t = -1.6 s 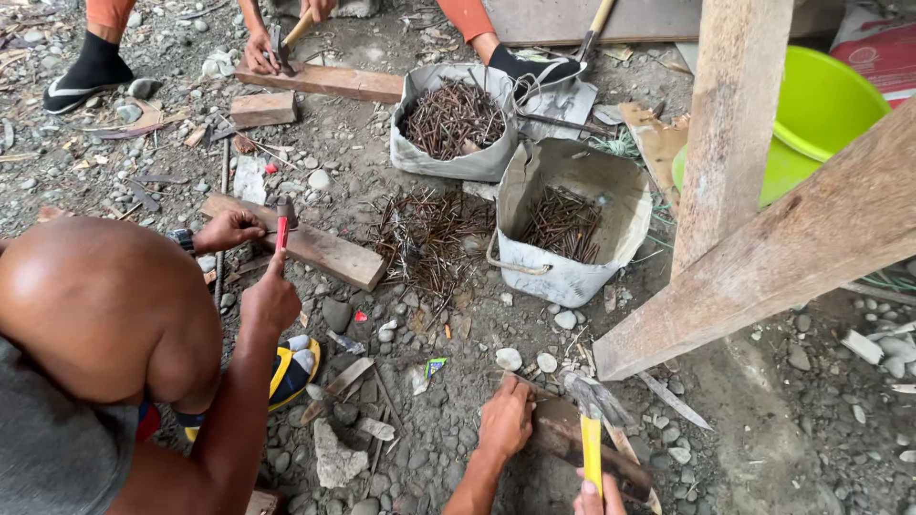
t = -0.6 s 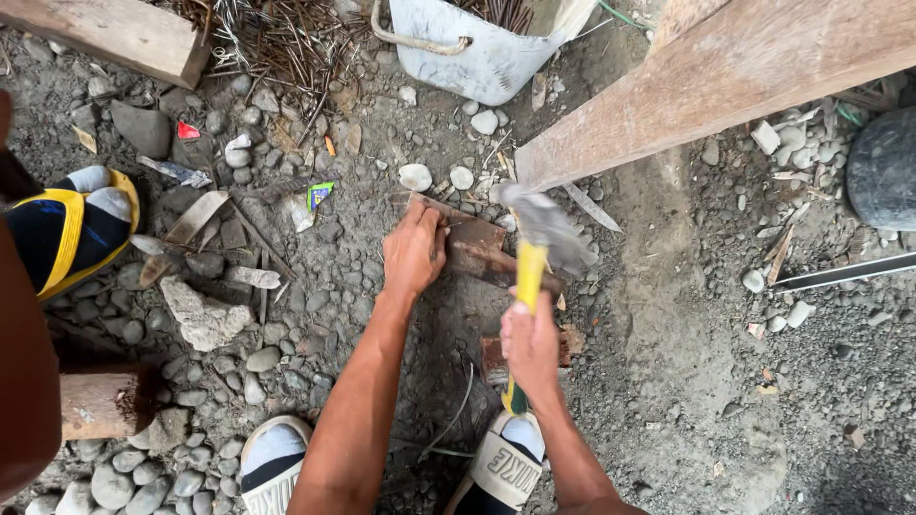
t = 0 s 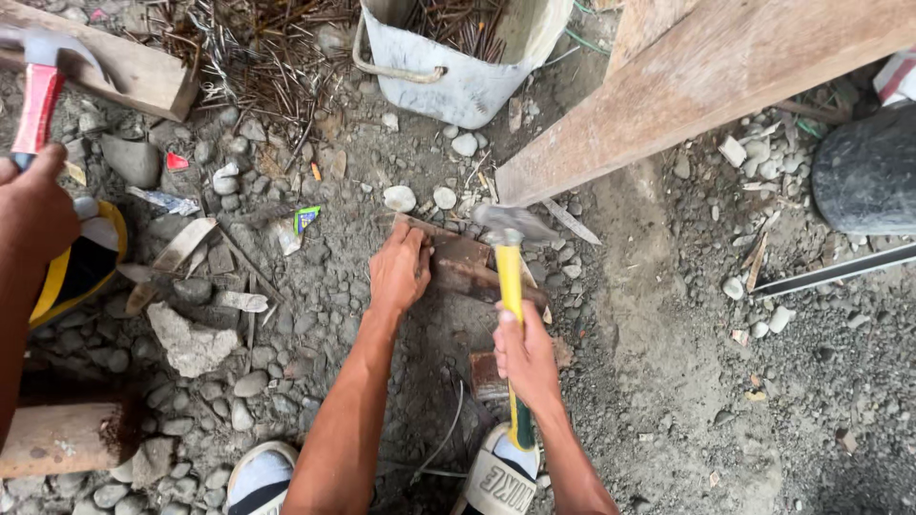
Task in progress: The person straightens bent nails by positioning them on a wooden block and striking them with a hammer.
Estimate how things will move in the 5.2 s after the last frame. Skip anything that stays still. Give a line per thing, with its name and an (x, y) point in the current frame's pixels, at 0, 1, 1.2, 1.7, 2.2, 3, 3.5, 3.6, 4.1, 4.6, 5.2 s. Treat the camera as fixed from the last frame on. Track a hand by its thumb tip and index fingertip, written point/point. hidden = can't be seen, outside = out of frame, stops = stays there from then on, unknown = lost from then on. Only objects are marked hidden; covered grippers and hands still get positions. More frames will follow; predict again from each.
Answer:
yellow-handled claw hammer: (511, 293) (539, 304) (507, 286) (537, 277) (495, 286) (496, 296) (485, 305) (493, 302) (504, 298) (501, 292) (491, 285)
left hand: (423, 252)/(422, 243) (425, 239)/(425, 231) (424, 237)/(423, 231) (422, 236)/(418, 231) (422, 238)/(419, 231) (418, 253)/(416, 243) (420, 243)/(418, 236) (419, 240)/(418, 235) (421, 241)/(425, 232) (423, 249)/(423, 233) (420, 233)/(418, 226)
right hand: (504, 319)/(496, 316) (517, 317)/(509, 308) (501, 304)/(495, 305) (521, 311)/(510, 302) (490, 303)/(489, 301) (490, 323)/(480, 319) (480, 332)/(473, 322) (486, 331)/(477, 316) (492, 322)/(484, 310) (495, 323)/(486, 306) (484, 307)/(480, 295)

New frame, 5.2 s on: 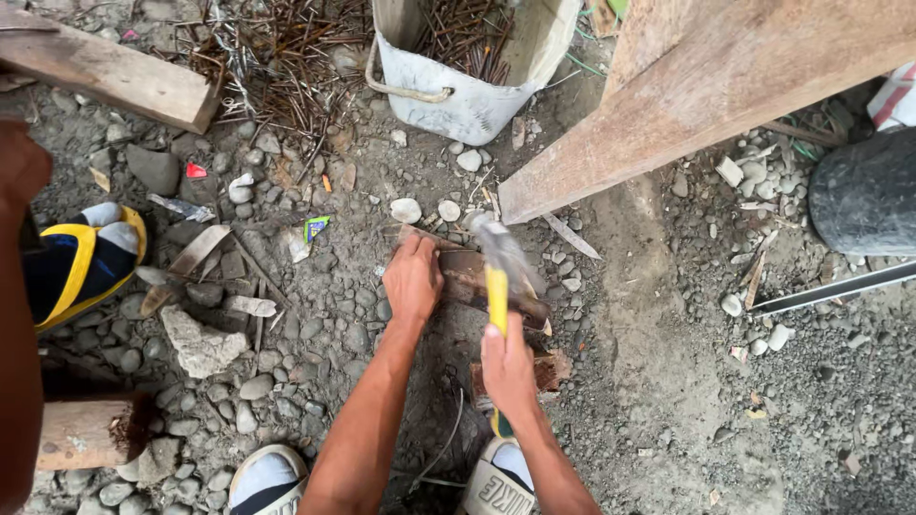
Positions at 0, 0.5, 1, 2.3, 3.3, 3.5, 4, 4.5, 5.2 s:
yellow-handled claw hammer: (498, 305) (482, 309) (500, 304) (495, 316) (519, 309) (484, 317) (486, 317) (515, 320) (503, 315)
rusty nail: (451, 250) (452, 253) (452, 255) (447, 262) (449, 259) (451, 261) (454, 265) stops
right hand: (491, 325)/(487, 314) (493, 324)/(493, 316) (495, 324)/(491, 319) (490, 333)/(483, 333) (502, 340)/(495, 325) (485, 334)/(481, 328) (485, 338)/(484, 341) (501, 340)/(498, 326) (496, 348)/(488, 341)

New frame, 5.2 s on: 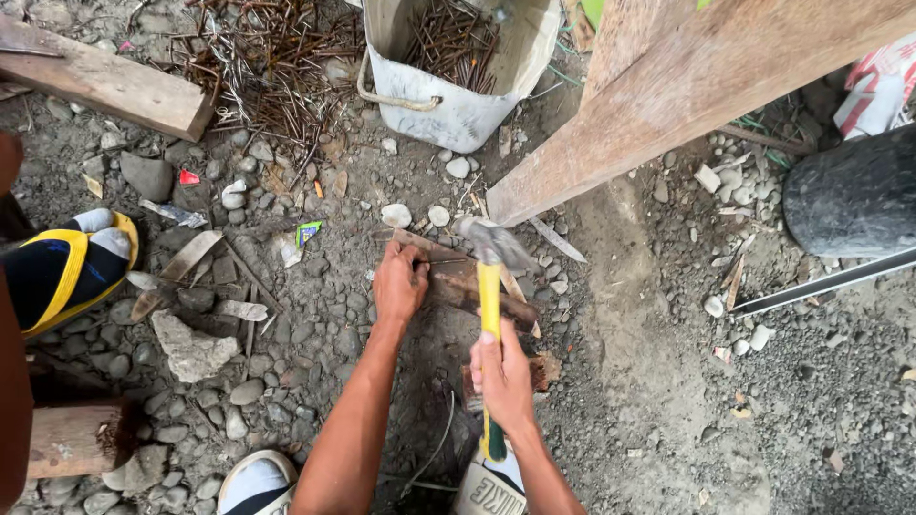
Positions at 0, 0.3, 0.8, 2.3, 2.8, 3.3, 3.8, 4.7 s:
yellow-handled claw hammer: (490, 306) (473, 314) (486, 307) (491, 306) (490, 313) (486, 307) (477, 321) (478, 323)
left hand: (422, 266)/(421, 260) (422, 269)/(421, 261) (419, 272)/(418, 263) (425, 270)/(423, 261) (419, 270)/(421, 263) (418, 267)/(419, 255) (430, 265)/(426, 251) (342, 138)/(341, 127)

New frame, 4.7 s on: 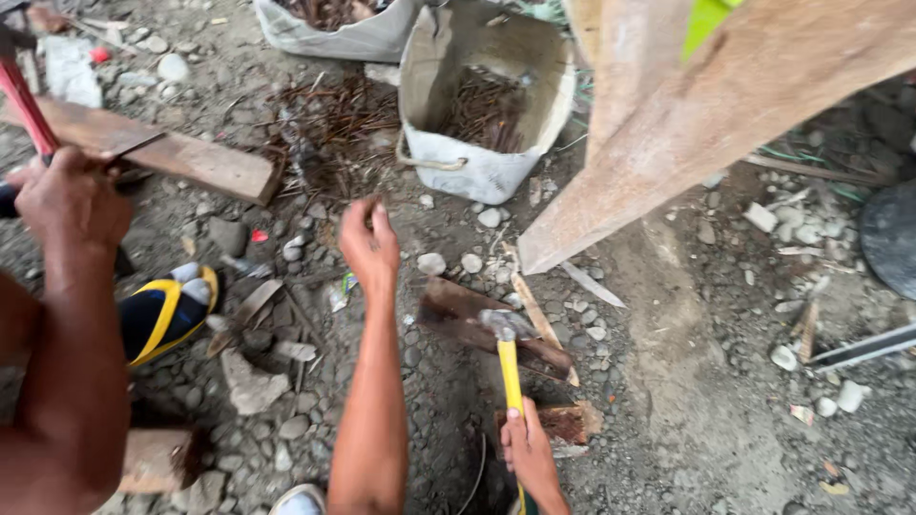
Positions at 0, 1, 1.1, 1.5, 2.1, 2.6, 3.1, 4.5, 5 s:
yellow-handled claw hammer: (511, 383) (511, 389) (507, 389) (511, 390) (512, 386) (507, 388) (506, 389) (538, 373) (492, 371)
rusty nail: hidden hidden hidden hidden (353, 226) (404, 228) (461, 302) (464, 309) (452, 309)
left hand: (380, 211)/(380, 202) (329, 215)/(326, 213) (332, 213)/(326, 211) (355, 229)/(342, 226) (350, 220)/(355, 222) (399, 228)/(383, 207) (441, 286)/(435, 282) (441, 311)/(437, 308) (432, 314)/(437, 302)
right hand: (512, 414)/(505, 410) (510, 418)/(508, 412) (508, 417)/(505, 414) (510, 418)/(506, 415) (510, 414)/(506, 414) (506, 411)/(505, 418) (505, 413)/(501, 420) (520, 405)/(516, 389) (490, 397)/(486, 410)

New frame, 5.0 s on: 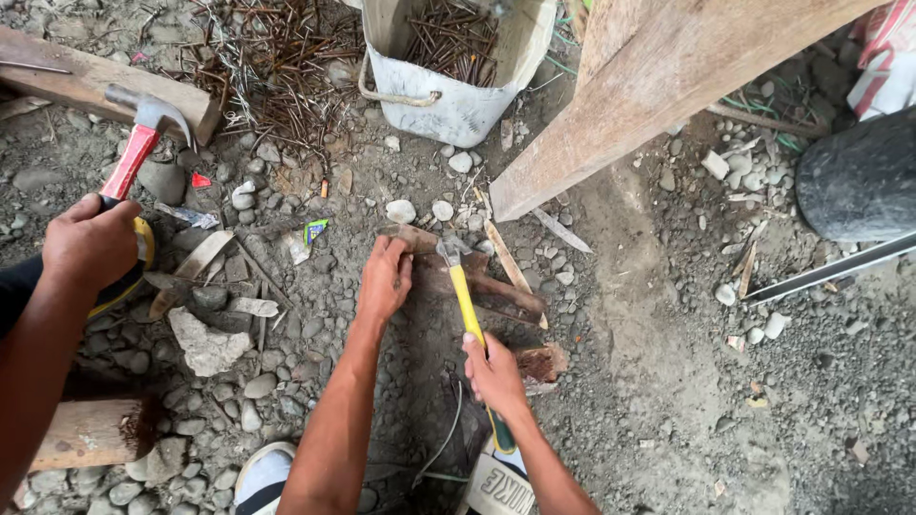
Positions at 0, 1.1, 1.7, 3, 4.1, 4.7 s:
yellow-handled claw hammer: (469, 315) (471, 306) (497, 313) (469, 324) (504, 318) (515, 312)
right hand: (468, 339)/(464, 352) (477, 336)/(467, 350) (491, 342)/(474, 341) (474, 351)/(462, 369) (497, 347)/(481, 354) (504, 341)/(491, 348)

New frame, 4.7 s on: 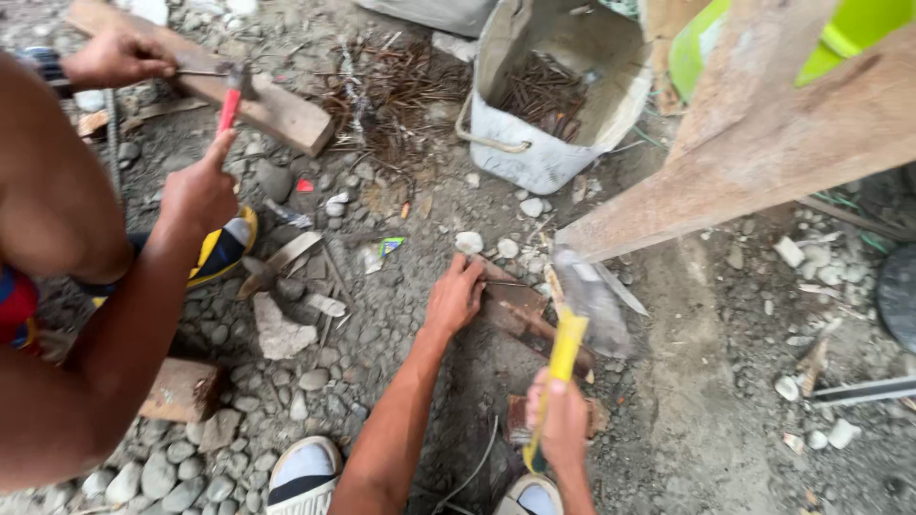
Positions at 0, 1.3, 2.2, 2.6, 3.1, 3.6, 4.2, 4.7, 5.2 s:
yellow-handled claw hammer: (565, 352) (522, 373) (537, 381) (535, 368) (571, 365) (546, 362) (596, 365) (597, 373) (563, 367)
rusty nail: hidden hidden hidden (502, 276) (523, 296) (515, 297) stops
left hand: (481, 285)/(480, 274) (463, 92)/(454, 90) (370, 173)/(368, 167) (489, 272)/(491, 268) (504, 295)/(507, 289) (495, 295)/(500, 290) stops
right hand: (549, 378)/(534, 382) (523, 401)/(508, 411) (533, 408)/(516, 416) (535, 395)/(519, 395) (565, 400)/(547, 397) (546, 384)/(533, 395) (583, 404)/(562, 398) (581, 410)/(561, 407) (555, 397)/(542, 399)

